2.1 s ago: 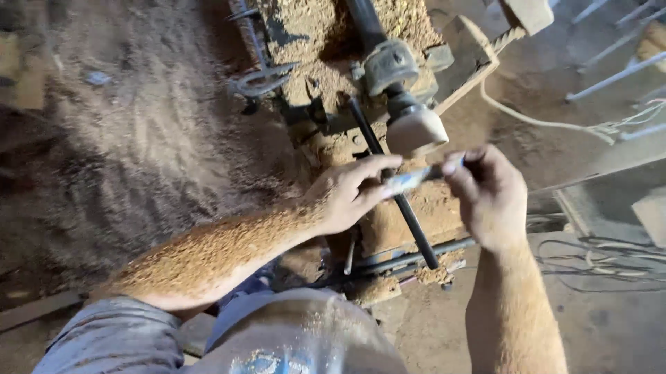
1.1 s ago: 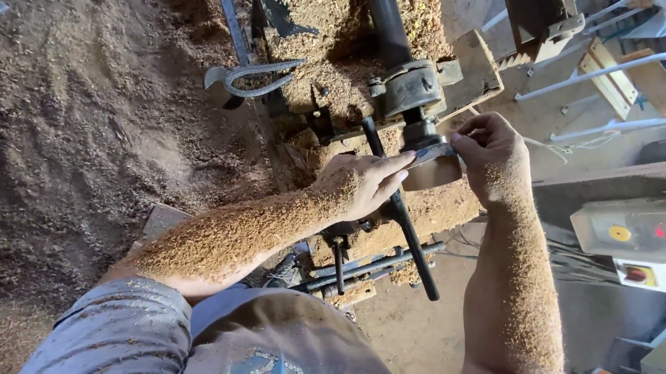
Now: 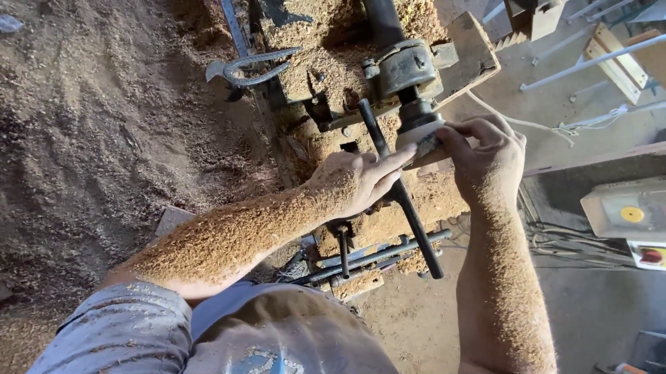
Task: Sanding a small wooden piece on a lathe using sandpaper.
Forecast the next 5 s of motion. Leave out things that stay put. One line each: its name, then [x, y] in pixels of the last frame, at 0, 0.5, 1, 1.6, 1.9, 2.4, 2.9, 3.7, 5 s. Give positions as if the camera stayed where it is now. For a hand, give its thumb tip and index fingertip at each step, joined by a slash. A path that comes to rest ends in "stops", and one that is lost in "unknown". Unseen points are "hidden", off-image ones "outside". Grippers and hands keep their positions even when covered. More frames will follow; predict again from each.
narrow blue-grey sandpaper strip: [427, 145] [436, 155] [425, 134] [415, 145] [418, 170] [250, 174] [295, 114] [297, 127] [297, 127]
wide pinkish-brown sandpaper piece: hidden hidden hidden hidden hidden hidden hidden [314, 164] [368, 229]
left hand: [396, 173]/[417, 146] [396, 181]/[420, 158] [395, 159]/[413, 134] [398, 173]/[408, 146] [397, 188]/[412, 165] [244, 196]/[242, 184] [296, 142]/[293, 116] [299, 199]/[295, 186] [367, 238]/[368, 218]
right hand: [441, 129]/[450, 126] [447, 140]/[458, 138] [440, 117]/[451, 125] [442, 124]/[450, 127] [445, 151]/[452, 151] [415, 251]/[419, 256] [414, 253]/[419, 260] [413, 250]/[421, 253] [338, 291]/[362, 236]

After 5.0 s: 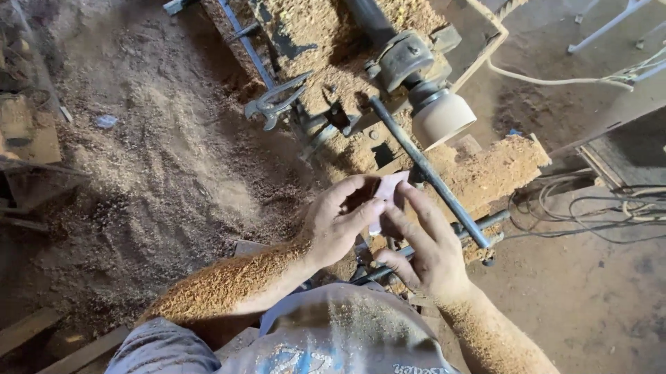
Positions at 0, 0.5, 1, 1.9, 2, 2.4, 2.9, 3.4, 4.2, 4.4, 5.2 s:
wide pinkish-brown sandpaper piece: [387, 195] [436, 146] [439, 119] [446, 118] [444, 115] [447, 116] [447, 123] [461, 126] [459, 133] [453, 123] [466, 131]
left hand: [385, 200]/[385, 186] [430, 137]/[439, 109] [427, 106]/[440, 97] [447, 116]/[440, 102] [456, 139]/[441, 105] [433, 120]/[437, 105] [431, 120]/[441, 104] [438, 123]/[452, 104] [439, 145]/[461, 127] [440, 132]/[455, 113] [445, 149]/[465, 129]
right hand: [374, 257]/[385, 204] [455, 131]/[465, 143] [450, 95]/[450, 88] [454, 90]/[452, 89] [454, 90]/[450, 89] [451, 92]/[447, 92] [457, 108]/[451, 102] [477, 116]/[459, 104] [464, 150]/[462, 129] [458, 132]/[454, 115] [463, 152]/[463, 134]

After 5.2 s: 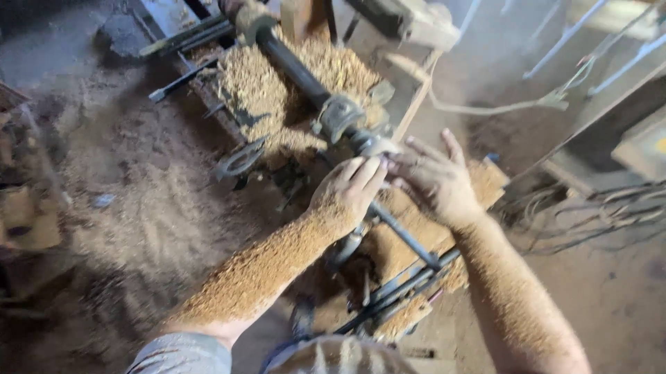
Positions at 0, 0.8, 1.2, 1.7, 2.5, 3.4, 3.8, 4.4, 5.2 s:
wide pinkish-brown sandpaper piece: [389, 166] [376, 154] [377, 160] [393, 200] [411, 262] [381, 180] hidden hidden hidden
left hand: [375, 184]/[386, 166] [369, 169]/[377, 154] [362, 163]/[370, 155] [379, 205]/[391, 199] [416, 242]/[427, 249] [361, 307]/[376, 304] [357, 310]/[374, 306] [358, 313]/[375, 309] [363, 311]/[378, 313]
right hand: [392, 184]/[391, 169] [382, 172]/[379, 155] [381, 153]/[378, 142] [394, 216]/[396, 189] [413, 234]/[396, 218] [394, 191]/[375, 180] [381, 189]/[376, 181] [379, 187]/[370, 182] [390, 182]/[380, 178]

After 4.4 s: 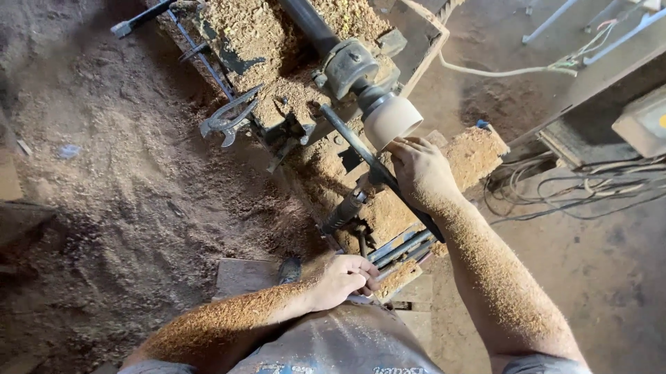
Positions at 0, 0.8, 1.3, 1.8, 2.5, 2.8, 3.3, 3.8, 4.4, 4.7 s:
wide pinkish-brown sandpaper piece: hidden hidden [405, 141] [412, 137] [394, 146] [401, 139] [409, 161] [418, 189] [412, 169] [401, 145]
left hand: [361, 282]/[378, 278] [368, 281]/[383, 284] [373, 282]/[386, 285] [366, 278]/[379, 279] [359, 276]/[372, 279] [365, 280]/[375, 284] [357, 280]/[369, 281] [389, 219]/[393, 199] [384, 205]/[381, 212] [370, 255]/[368, 256]
right hand: [394, 155]/[383, 148] [402, 149]/[391, 144] [409, 143]/[401, 139] [402, 149]/[402, 145] [393, 151]/[392, 147] [396, 154]/[393, 162] [396, 162]/[392, 155] [439, 190]/[438, 186] [410, 182]/[411, 154] [389, 161]/[392, 146]

